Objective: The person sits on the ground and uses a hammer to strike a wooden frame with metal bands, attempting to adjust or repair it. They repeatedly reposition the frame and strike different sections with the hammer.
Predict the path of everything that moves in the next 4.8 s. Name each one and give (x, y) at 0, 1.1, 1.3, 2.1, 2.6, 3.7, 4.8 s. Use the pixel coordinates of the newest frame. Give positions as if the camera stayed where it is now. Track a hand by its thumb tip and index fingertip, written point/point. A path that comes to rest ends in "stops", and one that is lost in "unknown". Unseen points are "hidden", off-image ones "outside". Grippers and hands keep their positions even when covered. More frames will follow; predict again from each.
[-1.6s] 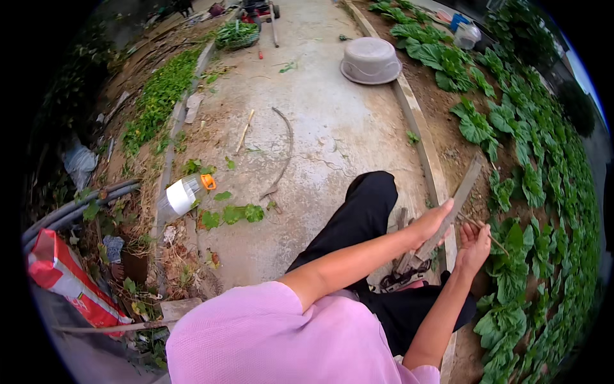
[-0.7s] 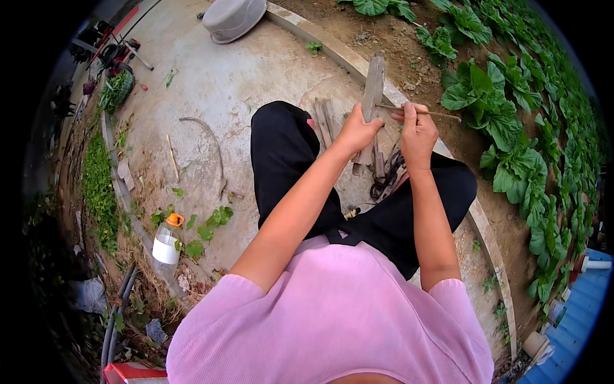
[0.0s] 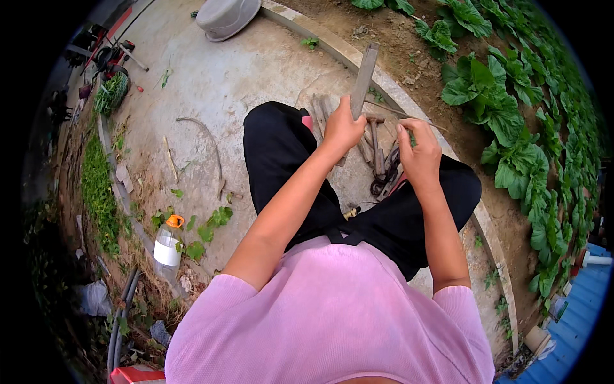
flat weathered wooden slat: (357, 102) (374, 121) (369, 120) (363, 111) (359, 102) (347, 117) (321, 119)
thin wooden stick: (404, 114) (400, 117) (403, 118) (398, 118) (399, 107) (374, 136) (380, 192)
left hand: (365, 116)/(349, 98) (393, 124)/(387, 123) (387, 123)/(383, 127) (373, 131)/(368, 117) (367, 118)/(363, 104) (366, 102)/(355, 97) (331, 91)/(324, 98)
right hand: (397, 128)/(404, 120) (411, 122)/(414, 122) (408, 121)/(411, 119) (401, 123)/(412, 124) (402, 110)/(409, 112) (374, 139)/(386, 140) (378, 172)/(375, 174)

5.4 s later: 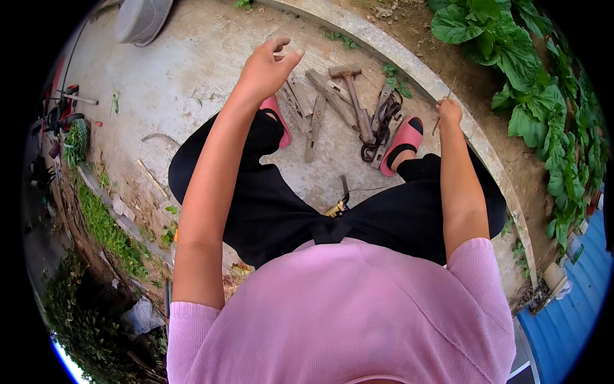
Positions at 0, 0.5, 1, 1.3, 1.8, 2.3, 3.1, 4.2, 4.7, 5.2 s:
pair of wooden rails laced with dark straps: (382, 125) (377, 123) (378, 123) (364, 143) (334, 130) (326, 91) (331, 77) (314, 78) (334, 109) (319, 100)
left hand: (300, 52)/(284, 41) (290, 46)/(281, 30) (322, 61)/(315, 45) (351, 87)/(346, 53) (362, 82)/(377, 73) (349, 71)/(355, 65) (275, 26)/(285, 26) (303, 38)/(331, 45) (310, 75)/(343, 80) (304, 90)/(308, 91)
right hand: (442, 99)/(442, 102) (374, 118)/(387, 119) (410, 101)/(413, 110) (444, 59)/(442, 88) (477, 23)/(459, 24) (336, 137)/(350, 108) (394, 122)/(392, 108) (355, 97)/(363, 76) (374, 105)/(364, 99) (420, 100)/(413, 102)

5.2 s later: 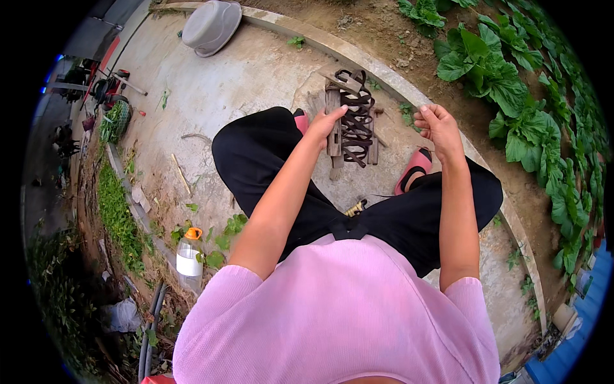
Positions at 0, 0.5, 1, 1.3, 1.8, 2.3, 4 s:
pair of wooden rails laced with dark straps: (349, 119) (329, 136) (343, 112) (343, 112) (343, 112) hidden hidden
left hand: (339, 109)/(341, 113) (328, 127)/(323, 132) (320, 106)/(307, 117) (325, 123)/(323, 116) (207, 237)/(208, 240) (182, 198)/(188, 200) (117, 86)/(119, 88)
right hand: (422, 106)/(418, 111) (398, 73)/(395, 78) (407, 61)/(402, 65) (391, 82)/(380, 89) (450, 66)/(445, 77) outside/(283, 4) outside

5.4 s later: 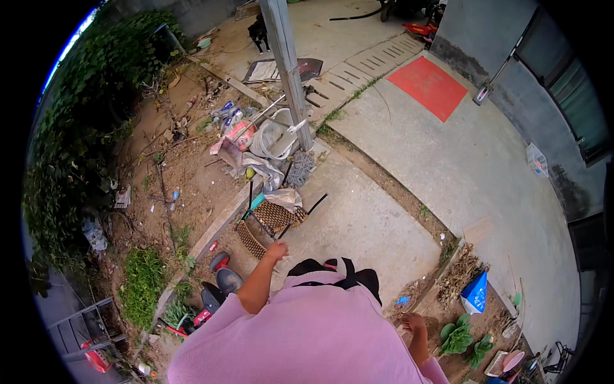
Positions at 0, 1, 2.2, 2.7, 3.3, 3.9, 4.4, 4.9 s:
wooden folding stool with black straps: (307, 94) (307, 94) (307, 94) (290, 99) (344, 83) (406, 78) (403, 89) (380, 105)
left hand: (284, 250)/(283, 250) (271, 74)/(255, 83) (267, 23)/(249, 33) (254, 27)/(237, 36) (269, 30)/(253, 47) (338, 95)/(329, 104) (489, 223)/(488, 226) (459, 190)/(457, 193)
right hand: (409, 312)/(408, 314) (424, 151)/(423, 155) (332, 118)/(335, 119) (308, 123)/(310, 122) (369, 86)/(368, 86) (412, 85)/(415, 84) (402, 92)/(405, 89) (381, 103)/(383, 99)

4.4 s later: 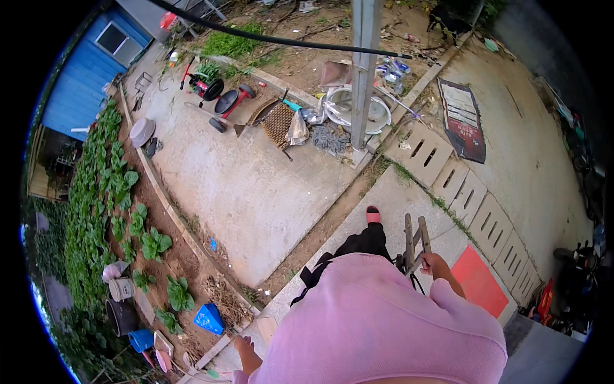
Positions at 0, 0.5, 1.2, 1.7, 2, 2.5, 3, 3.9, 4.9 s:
wooden folding stool with black straps: (413, 250) (380, 209) (275, 149) (235, 143) (230, 134) (173, 99) (144, 84) (145, 71) (111, 88)
left hand: (240, 332)/(243, 333) (279, 306)/(281, 306) (238, 283)/(243, 286) (148, 203)/(151, 204) (155, 189)/(159, 191) (156, 181)/(159, 183) (129, 133)/(130, 135) (117, 114)/(118, 115) (116, 103)/(119, 105)
right hand: (420, 256)/(424, 259) (392, 217)/(397, 219) (290, 154)/(295, 154) (249, 147)/(250, 147) (242, 139)/(241, 137) (181, 98)/(183, 96) (150, 80)/(153, 80) (146, 67)/(147, 66) (116, 84)/(118, 84)

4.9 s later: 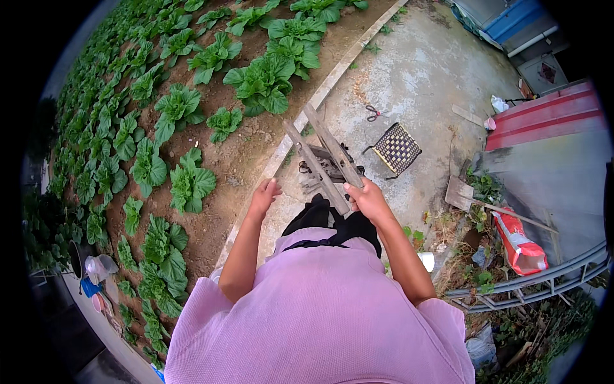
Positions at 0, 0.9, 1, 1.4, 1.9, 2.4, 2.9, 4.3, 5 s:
wooden folding stool with black straps: (324, 161) (306, 141) (311, 141) (317, 147) (312, 147) (316, 150) (331, 148) (332, 151) (328, 139)
left hand: (273, 182)/(276, 183) (322, 142)/(318, 144) (326, 143)/(323, 146) (330, 153)/(328, 157) (324, 157)/(320, 161) (321, 157)/(318, 159) (335, 164)/(331, 165) (330, 147)/(329, 147) (327, 154)/(325, 155)
right hand: (346, 186)/(349, 189) (329, 128)/(330, 130) (334, 129)/(336, 131) (348, 144)/(352, 150) (341, 140)/(341, 147) (339, 132)/(337, 132) (349, 131)/(349, 133) (347, 142)/(338, 137) (329, 119)/(327, 120)

